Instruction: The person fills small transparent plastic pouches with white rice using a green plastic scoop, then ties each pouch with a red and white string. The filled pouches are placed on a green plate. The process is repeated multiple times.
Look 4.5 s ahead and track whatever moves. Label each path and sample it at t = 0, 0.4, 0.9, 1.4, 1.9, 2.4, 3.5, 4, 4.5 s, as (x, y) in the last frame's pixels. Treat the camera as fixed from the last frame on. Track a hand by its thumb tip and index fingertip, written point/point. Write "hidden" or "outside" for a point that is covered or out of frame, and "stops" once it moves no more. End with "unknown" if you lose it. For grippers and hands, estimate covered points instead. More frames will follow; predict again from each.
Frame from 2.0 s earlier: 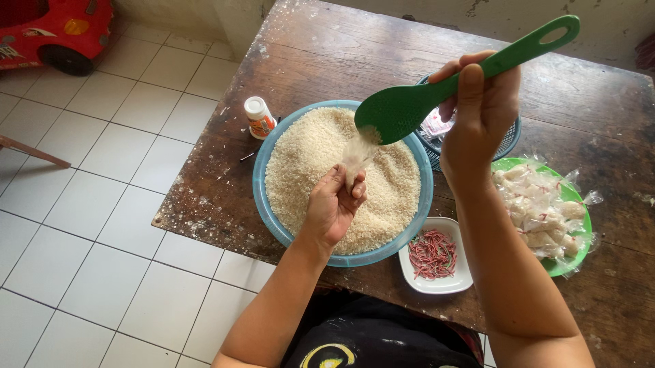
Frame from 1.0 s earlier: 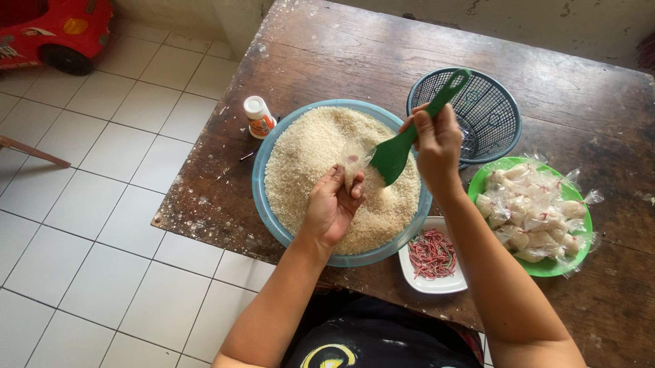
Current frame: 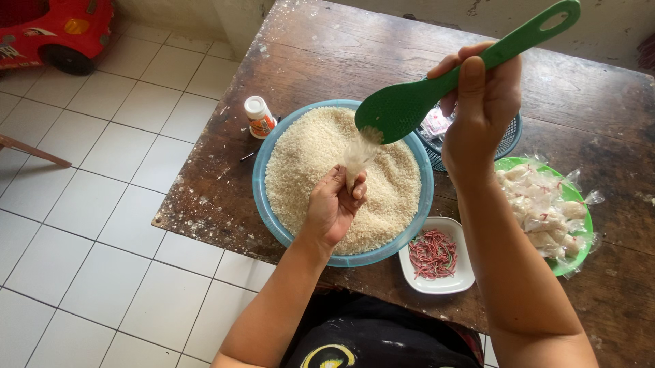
green plastic scoop: (447, 84) (453, 91) (402, 141) (450, 105) (447, 83) (436, 101) (396, 126) stops
left hand: (340, 166)/(356, 161) (340, 167)/(354, 165) (338, 166)/(349, 167) (339, 167)/(351, 165) (339, 166)/(355, 163) (340, 166)/(354, 162) (336, 161)/(359, 155) (349, 165)/(362, 159) (354, 165)/(366, 161)
right hand: (476, 58)/(463, 63) (467, 66)/(458, 71) (399, 133)/(397, 134) (479, 73)/(470, 78) (475, 54)/(463, 62) (440, 79)/(436, 85) (368, 150)/(376, 146) (363, 140)/(376, 142) (364, 145)/(371, 146)

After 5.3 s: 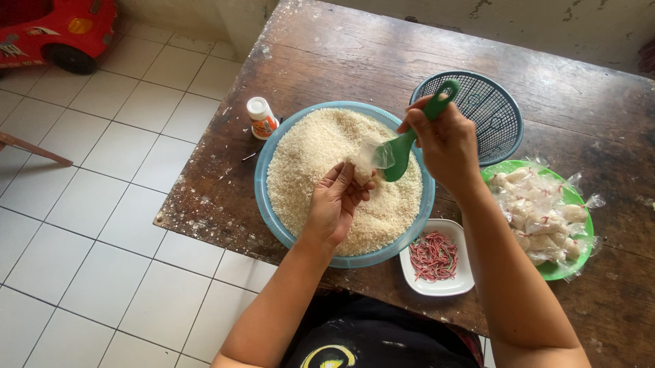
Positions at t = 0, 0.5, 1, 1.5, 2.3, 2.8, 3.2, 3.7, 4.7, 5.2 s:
green plastic scoop: (410, 134) (418, 152) (470, 108) (477, 93) (434, 129) (425, 140) (420, 143) stops
small transparent rice pouch: (367, 163) (365, 160) (364, 161) (365, 160) (366, 157) (365, 157) (365, 161) (367, 162) (386, 166) (383, 180)
left hand: (346, 166)/(358, 162) (355, 169)/(363, 165) (354, 168)/(363, 164) (354, 169)/(363, 164) (351, 168)/(362, 163) (350, 167)/(361, 163) (356, 171)/(361, 162) (358, 171)/(363, 163) (384, 188)/(372, 150) (389, 189)/(388, 169)
right hand: (414, 114)/(411, 116) (431, 122)/(425, 127) (521, 66)/(508, 77) (536, 48)/(516, 61) (444, 94)/(439, 100) (432, 110)/(429, 114) (437, 119)/(475, 93) (441, 121)/(472, 104) (395, 160)/(396, 161) (393, 173)/(390, 170)

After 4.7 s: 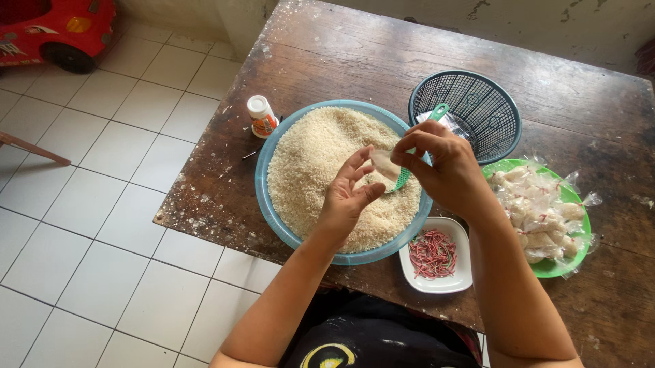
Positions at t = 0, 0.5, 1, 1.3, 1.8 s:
small transparent rice pouch: (385, 164) (382, 178) (377, 173) (384, 171) (387, 174)
left hand: (383, 186)/(372, 149) (388, 187)/(387, 168) (387, 166)/(390, 162) (393, 171)/(390, 163) (396, 175)/(393, 171)
right hand: (394, 158)/(395, 159) (392, 171)/(389, 168) (386, 181)/(398, 147) (380, 184)/(397, 157) (379, 190)/(390, 158)

